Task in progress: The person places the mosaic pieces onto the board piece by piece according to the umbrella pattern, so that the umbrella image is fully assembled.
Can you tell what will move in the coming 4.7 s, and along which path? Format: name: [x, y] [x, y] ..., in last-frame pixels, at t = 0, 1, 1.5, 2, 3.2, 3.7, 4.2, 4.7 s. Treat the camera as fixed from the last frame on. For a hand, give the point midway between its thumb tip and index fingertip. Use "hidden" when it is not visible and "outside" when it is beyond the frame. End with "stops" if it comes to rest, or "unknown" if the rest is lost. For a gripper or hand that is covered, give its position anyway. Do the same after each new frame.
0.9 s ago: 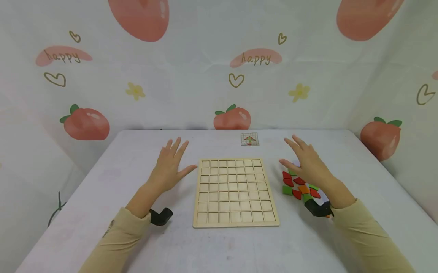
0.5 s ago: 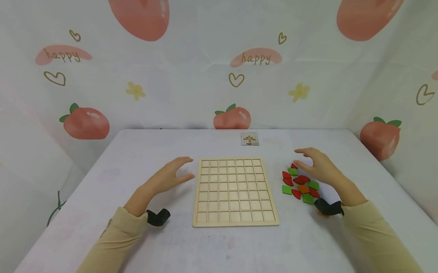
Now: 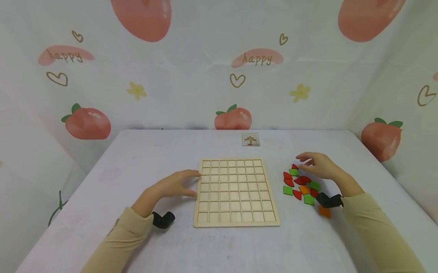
red triangle tile: [294, 167] [294, 167] [294, 167] [295, 166] [290, 163] [279, 162] [268, 164] [259, 165]
right hand: [296, 165] [294, 168] [293, 169] [293, 169] [289, 165] [279, 165] [266, 165] [258, 167]

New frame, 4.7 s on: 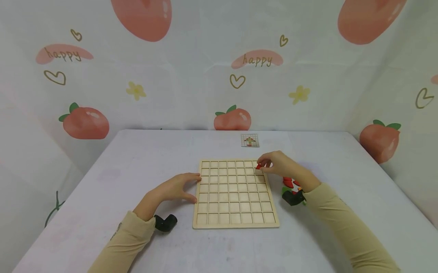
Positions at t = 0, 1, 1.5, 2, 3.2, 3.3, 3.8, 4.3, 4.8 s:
red triangle tile: [259, 166] [245, 169] [239, 170] [235, 170] [231, 171] stops
right hand: [257, 168] [243, 171] [236, 172] [232, 172] [228, 173] stops

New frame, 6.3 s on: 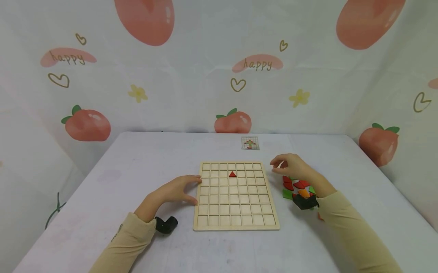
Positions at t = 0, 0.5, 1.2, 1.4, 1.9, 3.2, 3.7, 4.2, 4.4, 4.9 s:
red quarter-circle tile: [305, 184] [305, 184] [305, 184] [305, 184] [305, 184] [305, 184] [304, 183] [302, 178] [300, 176] [288, 175]
right hand: [271, 169] [285, 170] [293, 173] [293, 174] [296, 175] [301, 187] [301, 187] [300, 182] [297, 180] [287, 179]

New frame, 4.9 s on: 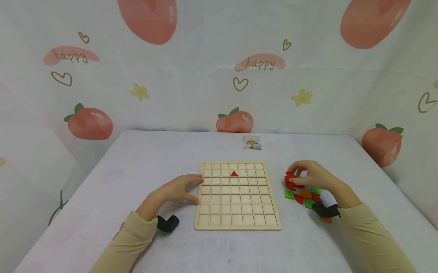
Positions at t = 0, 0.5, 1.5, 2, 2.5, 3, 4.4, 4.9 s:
red quarter-circle tile: [290, 175] [280, 176] [256, 178] [247, 179] [244, 180] stops
right hand: [289, 179] [277, 180] [252, 182] [244, 183] [240, 184] [239, 183] [290, 180] [296, 186]

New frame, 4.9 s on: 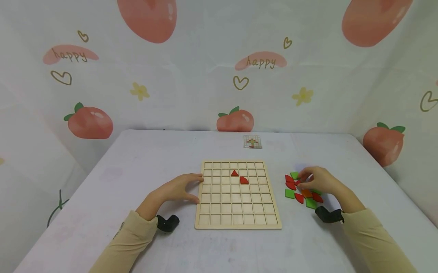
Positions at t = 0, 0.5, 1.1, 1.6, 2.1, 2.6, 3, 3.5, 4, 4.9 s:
red quarter-circle tile: [300, 184] [299, 183] [297, 182] [277, 181] [264, 184] [260, 187] [258, 186] [255, 186] stops
right hand: [297, 186] [297, 187] [295, 185] [276, 184] [261, 188] [257, 190] [255, 190] [251, 191] stops

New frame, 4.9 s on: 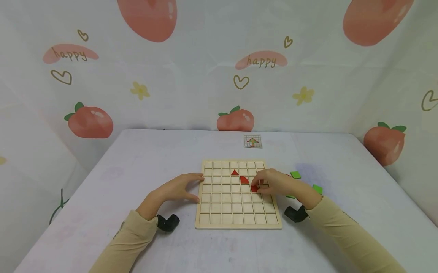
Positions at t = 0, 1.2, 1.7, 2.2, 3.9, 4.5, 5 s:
green square tile: [290, 196] [290, 196] [290, 193] [284, 190] [248, 187] stops
right hand: [253, 192] [286, 196] [287, 197] [283, 194] [245, 191] [242, 191] [242, 191]

